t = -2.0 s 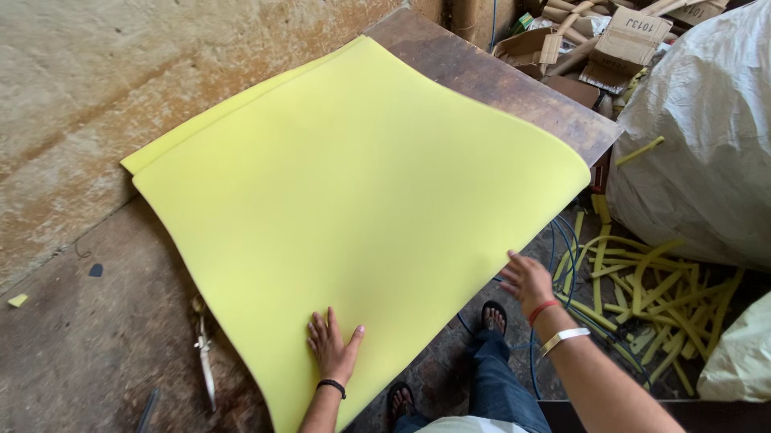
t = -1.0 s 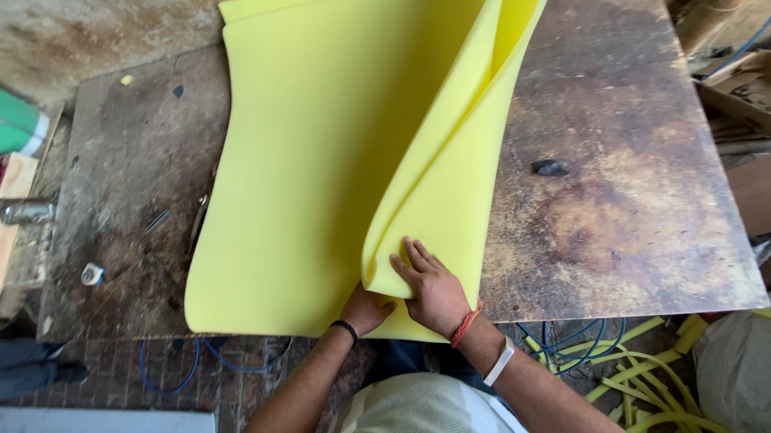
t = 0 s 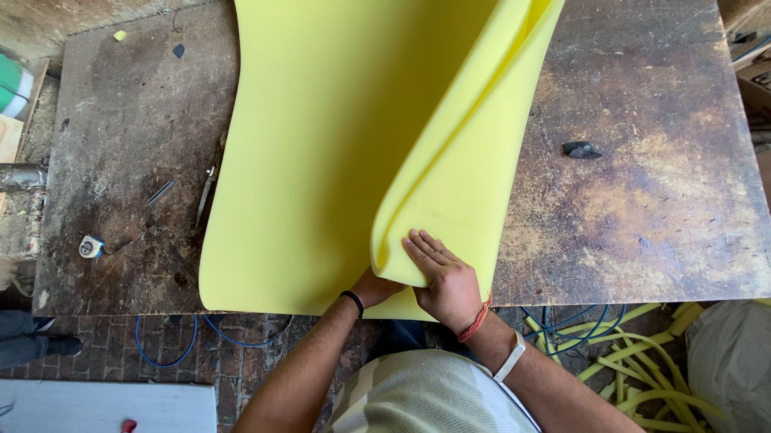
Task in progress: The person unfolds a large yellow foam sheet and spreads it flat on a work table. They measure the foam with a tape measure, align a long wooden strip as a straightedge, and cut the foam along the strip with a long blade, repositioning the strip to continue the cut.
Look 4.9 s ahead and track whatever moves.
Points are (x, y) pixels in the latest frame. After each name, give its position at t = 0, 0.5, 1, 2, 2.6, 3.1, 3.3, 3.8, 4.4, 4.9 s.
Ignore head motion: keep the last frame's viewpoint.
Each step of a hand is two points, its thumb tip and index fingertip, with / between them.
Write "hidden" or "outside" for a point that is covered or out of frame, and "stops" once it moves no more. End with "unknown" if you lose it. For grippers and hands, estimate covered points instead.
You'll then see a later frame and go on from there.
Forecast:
large yellow foam sheet: (367, 150) (371, 151) (385, 145) (439, 154) (444, 138) (413, 139) (398, 141) (384, 130) (417, 130) (387, 125)
left hand: (408, 279)/(410, 262) (405, 289)/(405, 265) (405, 287)/(418, 265) (414, 272)/(402, 236) (294, 201)/(268, 200) (281, 193)/(271, 188) (282, 193)/(282, 187) (271, 159)/(273, 154) (291, 189)/(292, 181) (283, 138)/(283, 135)
right hand: (422, 276)/(405, 238) (426, 275)/(410, 235) (505, 239)/(529, 208) (688, 289)/(756, 297) (385, 246)/(398, 222) (355, 255)/(373, 225) (333, 253)/(354, 221) (297, 240)/(303, 198) (337, 242)/(353, 210) (328, 238)/(342, 205)

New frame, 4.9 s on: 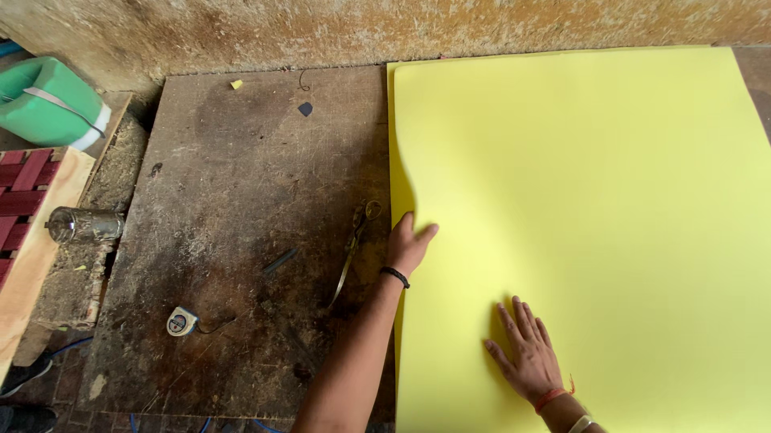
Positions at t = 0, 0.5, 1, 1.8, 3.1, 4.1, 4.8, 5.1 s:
large yellow foam sheet: (578, 229) (576, 213) (582, 229) (582, 232) (582, 235) (579, 244) (562, 206) (558, 210)
left hand: (438, 225)/(427, 218) (406, 243)/(401, 238) (415, 237)/(395, 220) (433, 239)/(426, 210) (419, 244)/(408, 223) (405, 231)/(389, 218) (371, 232)/(358, 222) (377, 225)/(364, 217)
right hand: (487, 341)/(501, 303) (484, 327)/(498, 289) (491, 339)/(510, 303) (495, 348)/(512, 312) (491, 349)/(506, 314) (612, 259)/(628, 243) outside outside

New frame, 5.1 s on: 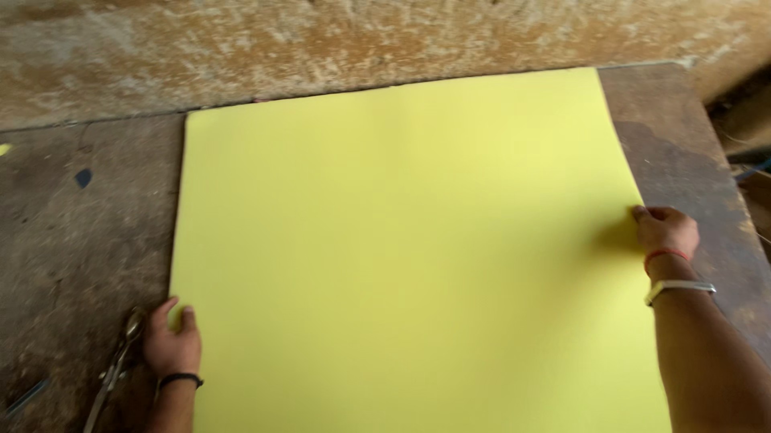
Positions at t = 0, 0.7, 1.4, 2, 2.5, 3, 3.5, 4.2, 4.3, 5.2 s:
large yellow foam sheet: (410, 271) (148, 335) outside outside hidden hidden hidden hidden hidden hidden
left hand: (189, 309)/(174, 300) (202, 287)/(189, 281) (203, 310)/(203, 311) (210, 327)/(196, 321) outside/(185, 416) outside outside outside (18, 423)/(3, 403) outside
right hand: (638, 210)/(646, 214) (301, 298)/(316, 251) (285, 300)/(305, 255) (291, 295)/(311, 254) (249, 392)/(260, 343) outside outside/(243, 412) outside outside outside

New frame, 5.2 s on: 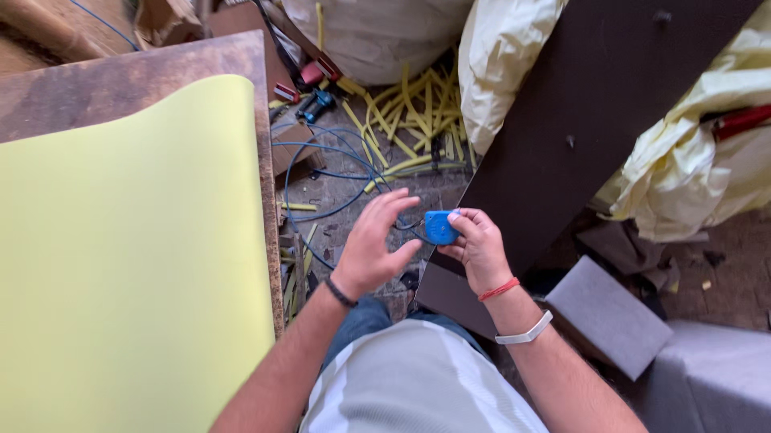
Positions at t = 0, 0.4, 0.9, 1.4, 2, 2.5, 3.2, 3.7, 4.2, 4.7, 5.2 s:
blue and white tape measure: (441, 226) (426, 185) (423, 123) (461, 6) outside outside outside outside outside (232, 144) (198, 297)
left hand: (416, 246)/(416, 202) (427, 219)/(446, 178) (438, 155)/(429, 147) (460, 36)/(458, 39) outside outside outside outside (393, 15)/(391, 21) (245, 152)/(250, 152) (193, 306)/(198, 301)
right hand: (455, 214)/(453, 213) (446, 196)/(445, 187) (517, 171)/(523, 177) (711, 110)/(717, 115) (652, 111)/(644, 111) (649, 87)/(638, 91) (617, 96)/(606, 99) (616, 86)/(607, 86) (515, 16)/(509, 21) (326, 69)/(323, 75) (219, 155)/(223, 161)

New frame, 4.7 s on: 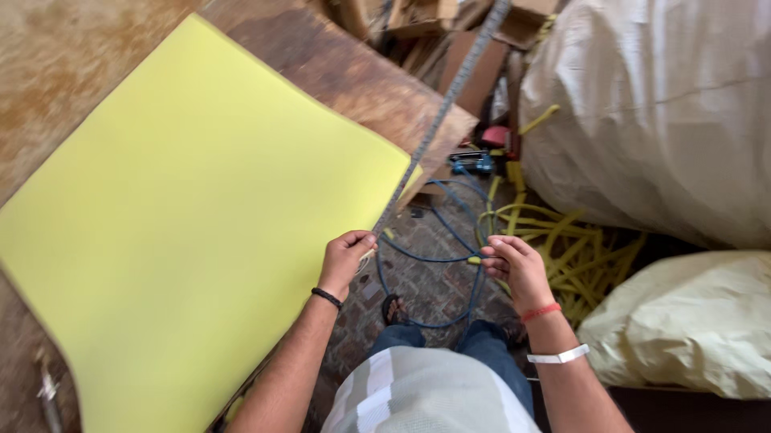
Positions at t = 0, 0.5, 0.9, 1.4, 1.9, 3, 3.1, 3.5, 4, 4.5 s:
blue and white tape measure: (363, 249) (252, 330) outside outside outside outside outside outside outside outside
left hand: (373, 239)/(377, 239) (233, 312)/(240, 309) outside outside outside outside outside outside outside outside
right hand: (499, 243)/(492, 241) (357, 213)/(355, 217) (237, 285)/(239, 290) (117, 428)/(126, 429) outside outside outside outside outside outside

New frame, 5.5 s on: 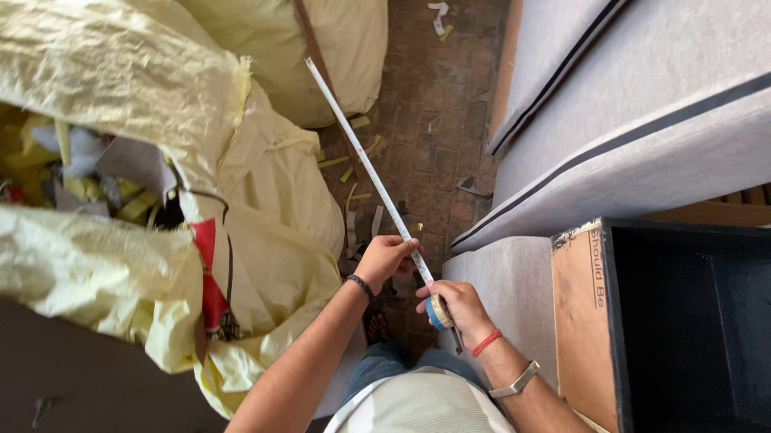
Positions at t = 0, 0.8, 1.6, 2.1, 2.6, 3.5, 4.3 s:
blue and white tape measure: (438, 312) (483, 196) (589, 75) (597, 60) stops
left hand: (417, 240)/(420, 251) (448, 3)/(450, 19) (432, 19)/(434, 29) (420, 33)/(422, 40) (427, 28)/(429, 38) (434, 29)/(435, 39) (438, 27)/(440, 36)
right hand: (433, 284)/(421, 294) (488, 164)/(476, 168) (586, 59)/(598, 67) (599, 49)/(604, 56) stops

